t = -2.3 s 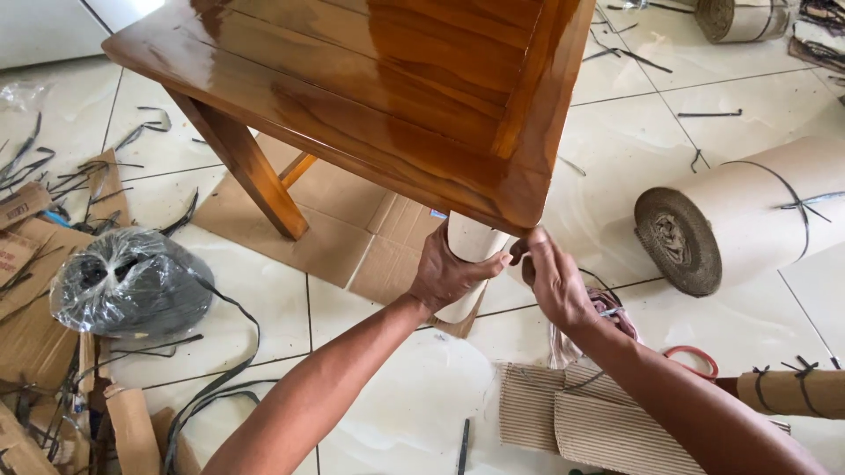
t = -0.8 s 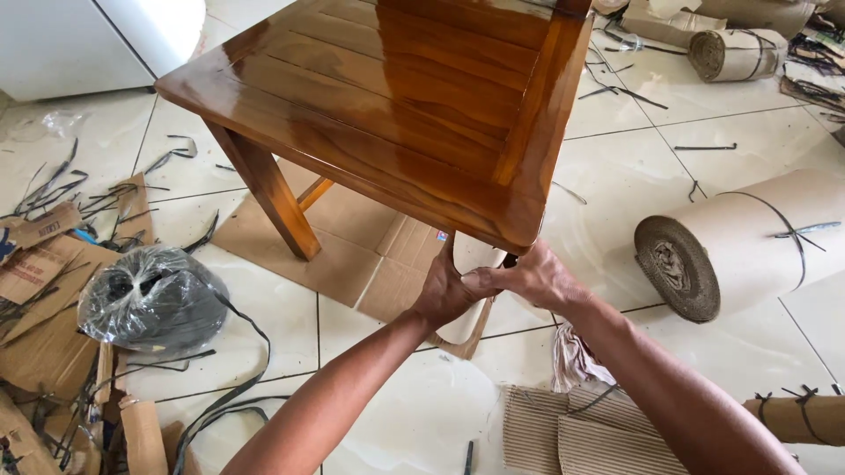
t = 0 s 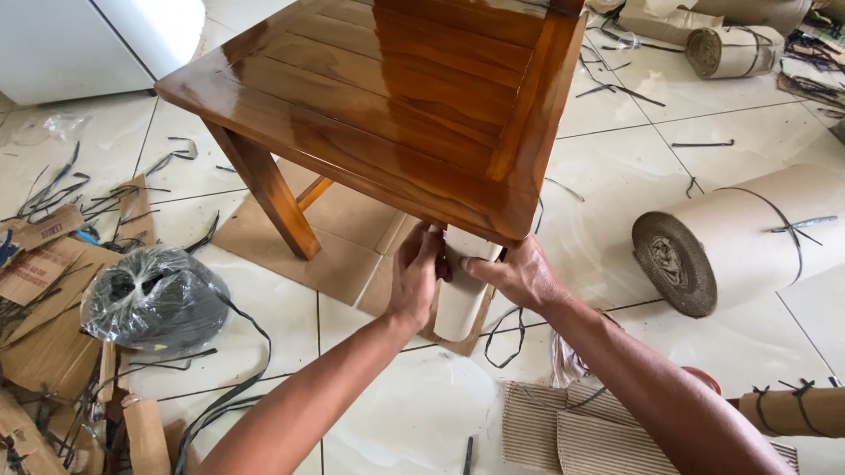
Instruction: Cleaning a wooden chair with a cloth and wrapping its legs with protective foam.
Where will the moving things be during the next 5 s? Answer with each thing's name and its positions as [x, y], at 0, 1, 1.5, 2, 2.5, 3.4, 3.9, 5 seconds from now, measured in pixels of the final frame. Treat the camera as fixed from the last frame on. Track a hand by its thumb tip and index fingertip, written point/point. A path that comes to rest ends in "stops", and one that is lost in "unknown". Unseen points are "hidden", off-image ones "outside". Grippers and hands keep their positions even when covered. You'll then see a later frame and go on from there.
beige corrugated paper sheet: [463, 284] [468, 282] [479, 281] [500, 281] [493, 283] [488, 296] stops
black plastic string: [503, 336] [499, 341] [506, 338] [476, 277] [475, 271] [492, 269] [491, 279] [498, 286]
left hand: [433, 226]/[449, 230] [443, 259]/[441, 265] [444, 265]/[448, 267] [479, 288]/[477, 302] [492, 290]/[487, 305] [503, 280]/[504, 296] [498, 284]/[502, 286] [502, 289]/[501, 295]
right hand: [456, 270]/[462, 235] [456, 266]/[474, 243] [441, 252]/[470, 243] [465, 252]/[502, 258] [474, 260]/[519, 298] [511, 292]/[506, 283] [495, 348]/[488, 329] [517, 303]/[512, 298]

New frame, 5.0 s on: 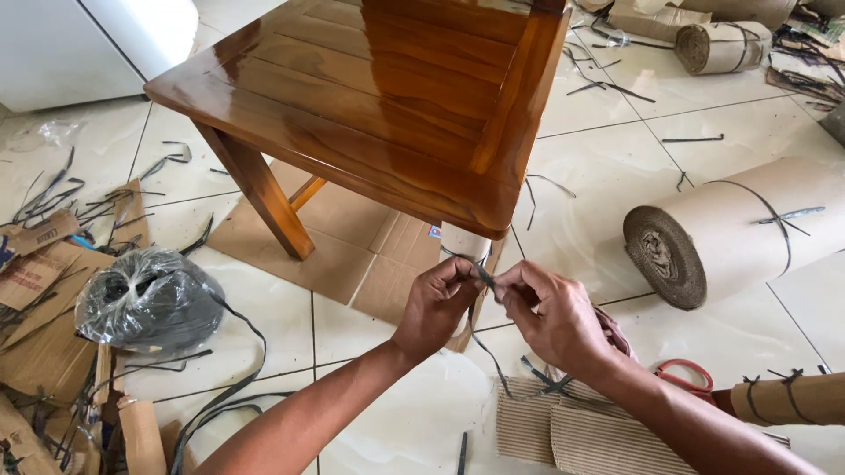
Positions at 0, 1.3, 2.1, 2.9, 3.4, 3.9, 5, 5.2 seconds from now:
black plastic string: [485, 277] [475, 289] [462, 268] [455, 266] [468, 267] [477, 262] stops
left hand: [488, 279]/[487, 286] [472, 280]/[474, 292] [470, 276]/[470, 283] [470, 279]/[465, 294] [471, 283]/[463, 288] [451, 263]/[452, 265] [460, 283]/[453, 290] [453, 270]/[445, 280]
right hand: [503, 292]/[498, 288] [510, 327]/[514, 333] [483, 281]/[474, 270] [473, 270]/[477, 268] [492, 277]/[496, 276] [513, 259]/[520, 263] [500, 225]/[500, 255] [500, 233]/[504, 259]

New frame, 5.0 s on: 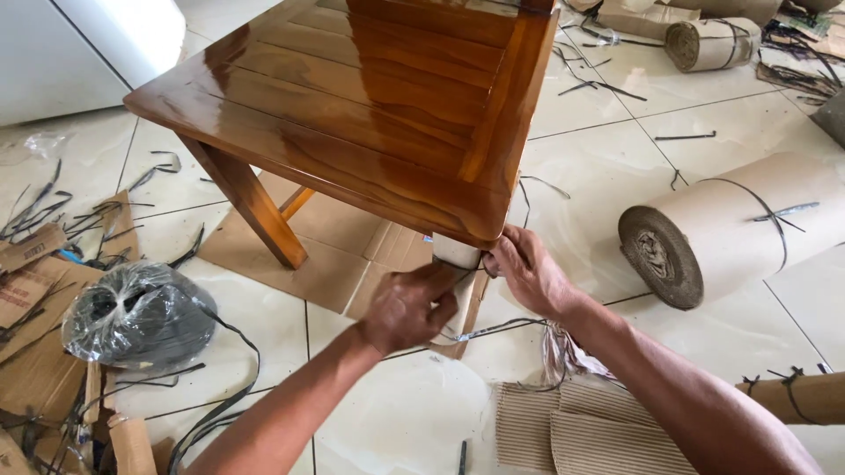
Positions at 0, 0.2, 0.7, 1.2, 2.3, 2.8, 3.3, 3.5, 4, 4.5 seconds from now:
black plastic string: [465, 268] [465, 268] [467, 263] [467, 267] [467, 272] [475, 275] [488, 267] [489, 267] [477, 273] [470, 272]
left hand: [452, 292]/[445, 299] [444, 279]/[436, 289] [463, 281]/[467, 297] [462, 263]/[464, 286] [444, 294]/[463, 292] [468, 275]/[462, 274] [472, 273]/[475, 273] [471, 272]/[474, 273] [473, 274]/[477, 267] [467, 277]/[469, 260]
right hand: [491, 232]/[492, 262] [491, 240]/[497, 266] [488, 275]/[488, 274] [478, 280]/[490, 291] [486, 276]/[490, 271] [487, 348]/[493, 355] [497, 273]/[493, 277] [485, 279]/[482, 268] [495, 293]/[477, 292] [482, 279]/[478, 273]

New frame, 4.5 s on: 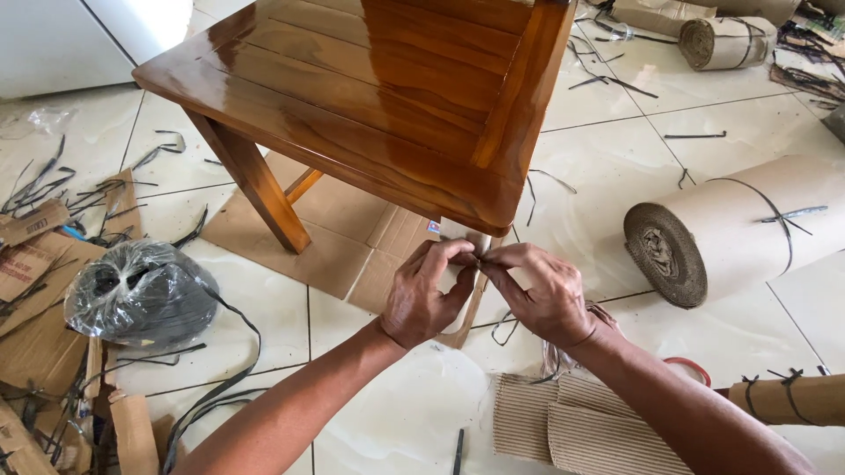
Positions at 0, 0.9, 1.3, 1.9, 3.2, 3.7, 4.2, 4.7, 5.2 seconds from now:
left hand: [474, 263]/[477, 246] [468, 269]/[465, 240] [465, 266]/[469, 248] [467, 267]/[471, 253] [469, 274]/[472, 273] [468, 273]/[475, 273] [462, 271]/[462, 273] [461, 269]/[460, 265] [468, 264]/[466, 264]
right hand: [488, 266]/[485, 260] [488, 262]/[483, 267] [480, 263]/[478, 263] [488, 265]/[488, 267] [479, 271]/[478, 267] [476, 271]/[477, 275] [491, 273]/[488, 267] [503, 268]/[502, 261] [494, 269]/[487, 270]

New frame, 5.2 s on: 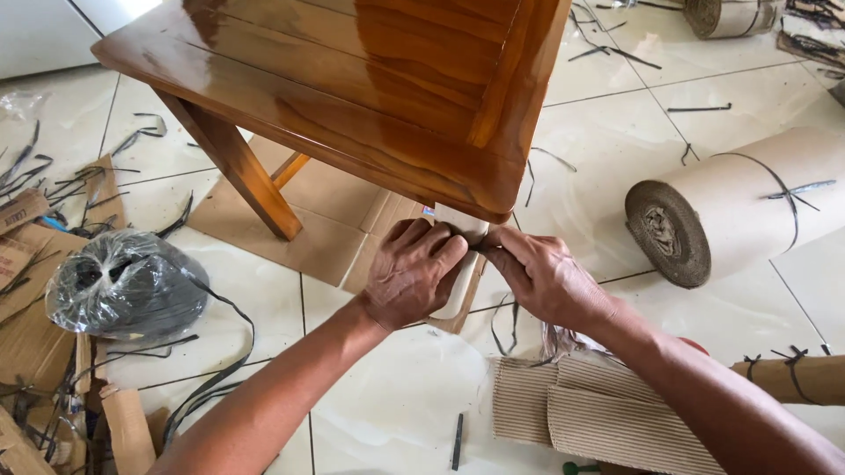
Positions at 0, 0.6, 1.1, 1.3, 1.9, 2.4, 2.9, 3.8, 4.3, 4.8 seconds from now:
black plastic string: [475, 243] [474, 252] [475, 250] [470, 251] [465, 256] [464, 257] [466, 259] [463, 255] [469, 248] [469, 248]
red-handled scissors: [692, 348] [692, 348] [670, 359] [670, 358] [661, 369] [649, 318] [533, 337] [501, 317] [518, 341] [549, 394]
left hand: [464, 250]/[461, 249] [481, 267]/[471, 272] [518, 256]/[507, 235] [521, 253]/[531, 258] [469, 272]/[481, 279] [459, 279]/[463, 283] [458, 280]/[462, 286] [452, 283]/[457, 289] [458, 315]/[456, 317] [472, 328]/[470, 328]
right hand: [491, 254]/[484, 256] [547, 286]/[545, 275] [664, 379]/[655, 363] [661, 375]/[650, 351] [660, 387]/[665, 372] [640, 330]/[621, 302] [539, 369]/[511, 324] [500, 329]/[483, 315] [518, 356]/[508, 334] [524, 353]/[514, 340]

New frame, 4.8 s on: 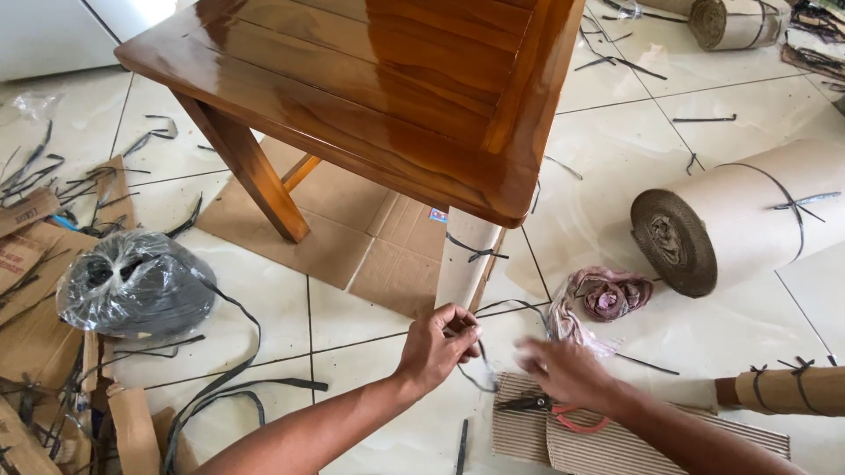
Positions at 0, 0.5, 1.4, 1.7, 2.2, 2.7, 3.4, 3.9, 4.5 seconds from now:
black plastic string offcut: [495, 317] [516, 319] [537, 308] [536, 301] [506, 350] [434, 262] [462, 295] [473, 304] [472, 312]
left hand: [479, 332]/[476, 333] [444, 294]/[431, 269] [463, 303]/[473, 266] [465, 302]/[473, 260] [443, 293]/[450, 258] [428, 269]/[428, 272] [461, 313]/[465, 311] [473, 308]/[478, 309] [475, 318]/[480, 318]
right hand: [528, 359]/[518, 346] [531, 286]/[522, 264] [461, 302]/[474, 260] [454, 298]/[477, 282] [450, 304]/[468, 272] [448, 302]/[469, 264] [470, 300]/[484, 289] [486, 324]/[479, 308] [496, 378]/[490, 373]

